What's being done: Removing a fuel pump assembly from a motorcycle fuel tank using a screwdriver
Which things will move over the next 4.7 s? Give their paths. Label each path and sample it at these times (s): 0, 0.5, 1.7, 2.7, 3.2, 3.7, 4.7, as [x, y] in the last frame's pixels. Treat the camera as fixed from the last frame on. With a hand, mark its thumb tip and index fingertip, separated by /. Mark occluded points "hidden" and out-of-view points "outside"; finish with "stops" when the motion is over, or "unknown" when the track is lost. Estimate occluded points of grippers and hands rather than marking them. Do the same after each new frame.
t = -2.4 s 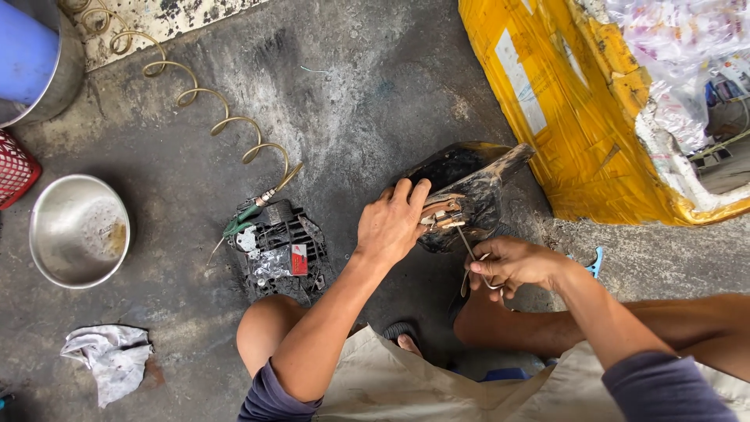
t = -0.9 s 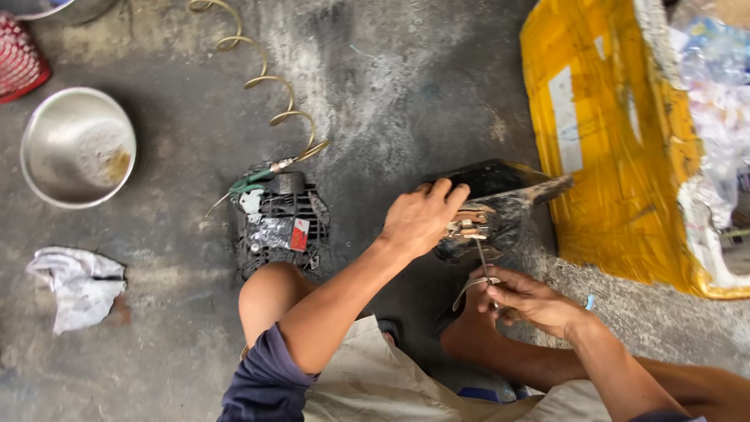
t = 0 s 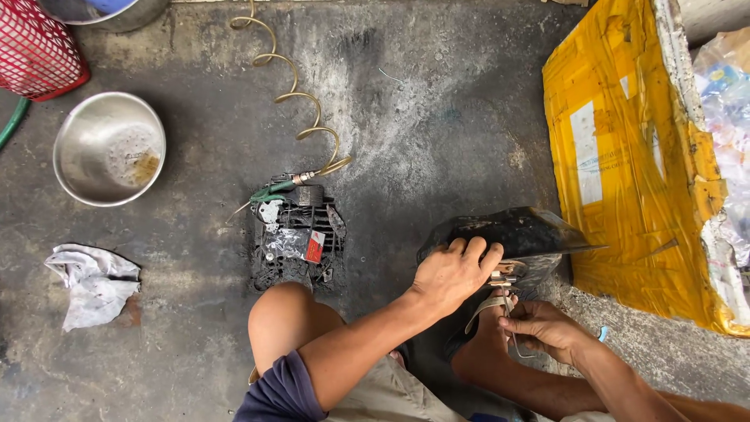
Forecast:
black motorcycle fuel tank: [516, 246] [511, 248] [531, 234] stops
L-shaped metal socket wrench: [511, 322] [514, 324] [515, 322] [532, 281] [530, 286] [531, 303] [530, 302]
rusty metal retaining ring: [504, 270] [502, 273] [510, 251] [499, 254] [511, 251] hidden hidden
white-topped fuel pump assembly: [503, 279] [499, 282] [511, 261] [503, 259] [513, 258] hidden hidden
left hand: [468, 261]/[492, 240] [471, 261]/[488, 245] [485, 277]/[513, 260] [468, 216]/[476, 230] [498, 253]/[494, 223] [510, 262]/[534, 247] [508, 247]/[529, 246]
right hand: [501, 323]/[507, 324] [503, 324]/[507, 321] [501, 290]/[496, 281] [538, 293]/[525, 291] [535, 287]/[516, 285] [519, 296]/[520, 297] [523, 291]/[519, 291]

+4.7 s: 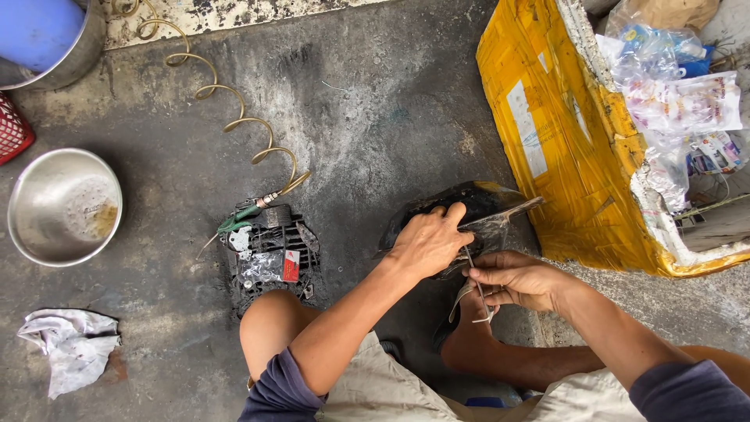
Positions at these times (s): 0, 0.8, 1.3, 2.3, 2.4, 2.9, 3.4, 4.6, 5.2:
black motorcycle fuel tank: [469, 220] [483, 230] [464, 247] [527, 214] [527, 214] [525, 177] [520, 166] [525, 162] [527, 160]
L-shaped metal socket wrench: [478, 285] [563, 237] [562, 226] hidden hidden hidden [656, 159] hidden hidden
rusty metal retaining ring: hidden hidden [448, 262] [520, 199] [522, 201] [522, 170] [527, 173] [529, 170] [530, 167]
white-topped fuel pump assembly: hidden [462, 249] [451, 267] [520, 203] [522, 204] [523, 173] [529, 178] [532, 174] [533, 171]
left hand: [451, 236]/[471, 231] [467, 224]/[472, 220] [371, 217]/[382, 219] [505, 139]/[505, 133] [516, 135]/[515, 127] [499, 139]/[483, 132] [519, 197]/[499, 159] [515, 197]/[502, 157] [515, 190]/[502, 152]
right hand: [469, 275]/[468, 276] [525, 241]/[543, 230] [538, 222]/[536, 221] [632, 263]/[640, 264] [630, 269]/[644, 269] [554, 204]/[544, 154] [561, 192]/[549, 147] [558, 184]/[561, 140] [568, 188]/[566, 138]

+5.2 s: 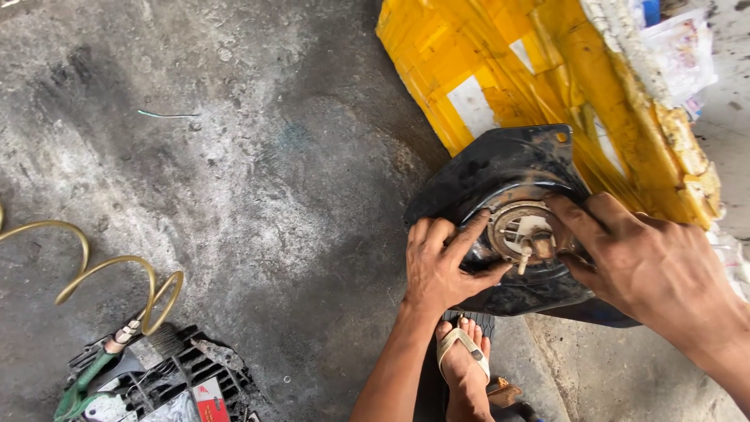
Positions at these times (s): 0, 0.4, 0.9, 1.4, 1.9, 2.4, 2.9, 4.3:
L-shaped metal socket wrench: hidden hidden hidden [726, 237] [719, 235] [713, 234] [706, 233] [677, 278]
rusty metal retaining ring: [525, 232] [527, 233] [525, 231] [527, 230] [529, 233] [530, 236] [530, 256] [357, 232]
left hand: [509, 261]/[486, 215] [508, 263]/[485, 216] [508, 262]/[484, 214] [509, 261]/[486, 215] [511, 263]/[487, 218] [511, 267]/[486, 219] [512, 275]/[488, 246] [355, 238]/[346, 250]
right hand: [576, 260]/[567, 192] [579, 257]/[556, 195] [583, 254]/[553, 193] [580, 254]/[556, 190] [580, 256]/[559, 195] [582, 255]/[558, 194] [583, 268]/[565, 219] [555, 272]/[548, 232]

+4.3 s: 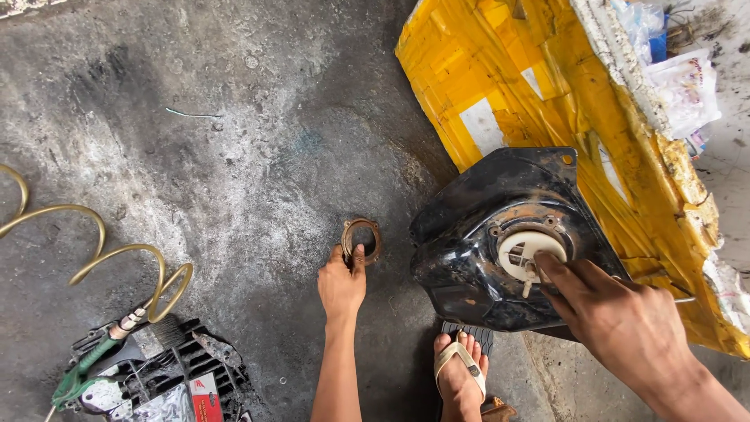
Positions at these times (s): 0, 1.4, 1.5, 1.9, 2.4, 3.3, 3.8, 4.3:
L-shaped metal socket wrench: [674, 300] [675, 313] [679, 312] [680, 305] [638, 309] [613, 313] [637, 317] [661, 328]
white-topped fuel pump assembly: [531, 256] [531, 257] [530, 256] [529, 251] [520, 264] [510, 265] [514, 263] [522, 268]
left hand: [359, 247]/[351, 258] [511, 288]/[497, 239] [510, 285]/[495, 239] [507, 277]/[501, 230] [496, 264]/[492, 245] [496, 256]/[499, 239] [502, 262]/[496, 251] [504, 260]/[493, 252]
right hand: [555, 289]/[549, 250] [559, 294]/[550, 248] [560, 291]/[548, 249] [557, 282]/[546, 244] [556, 302]/[526, 261] [526, 293]/[523, 269] [542, 304]/[530, 262] [540, 307]/[543, 258]

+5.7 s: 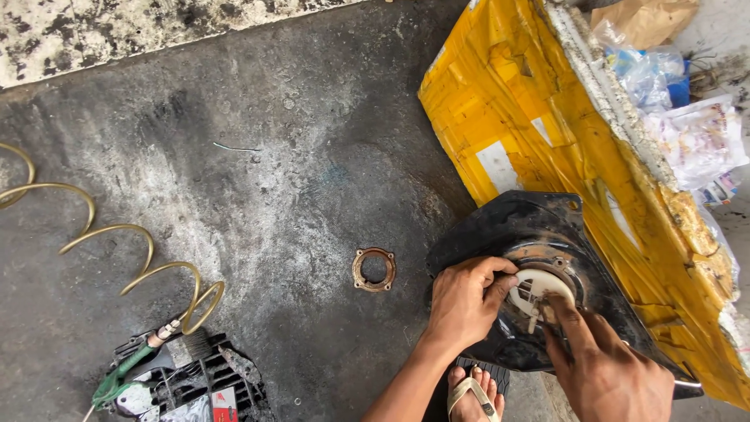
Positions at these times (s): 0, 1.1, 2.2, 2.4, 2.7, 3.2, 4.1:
L-shaped metal socket wrench: [684, 383] [687, 378] [688, 373] [685, 370] [685, 372] [678, 375] [682, 367]
left hand: [512, 284]/[509, 273] [511, 284]/[506, 273] [505, 286]/[498, 278] [504, 287]/[495, 279] [506, 285]/[498, 279] [516, 279]/[510, 274] [508, 277]/[502, 272]
right hand: [556, 325]/[565, 295] [568, 321]/[559, 286] [573, 320]/[556, 283] [572, 321]/[555, 283] [567, 321]/[555, 283] [543, 328]/[563, 301] [562, 317]/[558, 281]

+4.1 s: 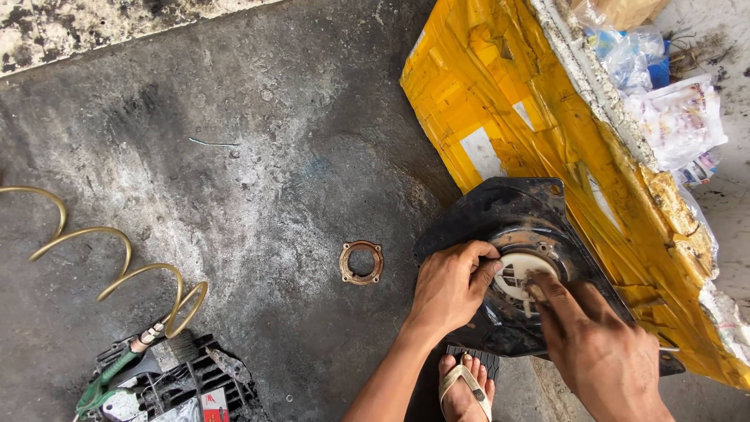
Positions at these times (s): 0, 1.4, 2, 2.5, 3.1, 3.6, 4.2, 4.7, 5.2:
black motorcycle fuel tank: [520, 263] [512, 260] [505, 260] [511, 262] [530, 269] stops
L-shaped metal socket wrench: [667, 349] [673, 359] hidden hidden hidden hidden [563, 420] hidden hidden
rusty metal retaining ring: [361, 261] [361, 261] [361, 261] [361, 261] [367, 263] [403, 298] [522, 331] [548, 311] [543, 299]
left hand: [497, 266]/[491, 261] [515, 304]/[505, 256] [509, 300]/[499, 253] [503, 300]/[495, 247] [363, 267]/[343, 278] [392, 282]/[381, 295] [472, 314]/[472, 310] [512, 316]/[503, 306] [506, 300]/[499, 290]
right hand: [550, 304]/[546, 269] [548, 305]/[559, 276] [554, 310]/[552, 271] [575, 338]/[614, 298] [584, 365]/[599, 342] [502, 393]/[525, 337] [556, 371]/[551, 346] [588, 342]/[606, 304] [578, 330]/[595, 296]

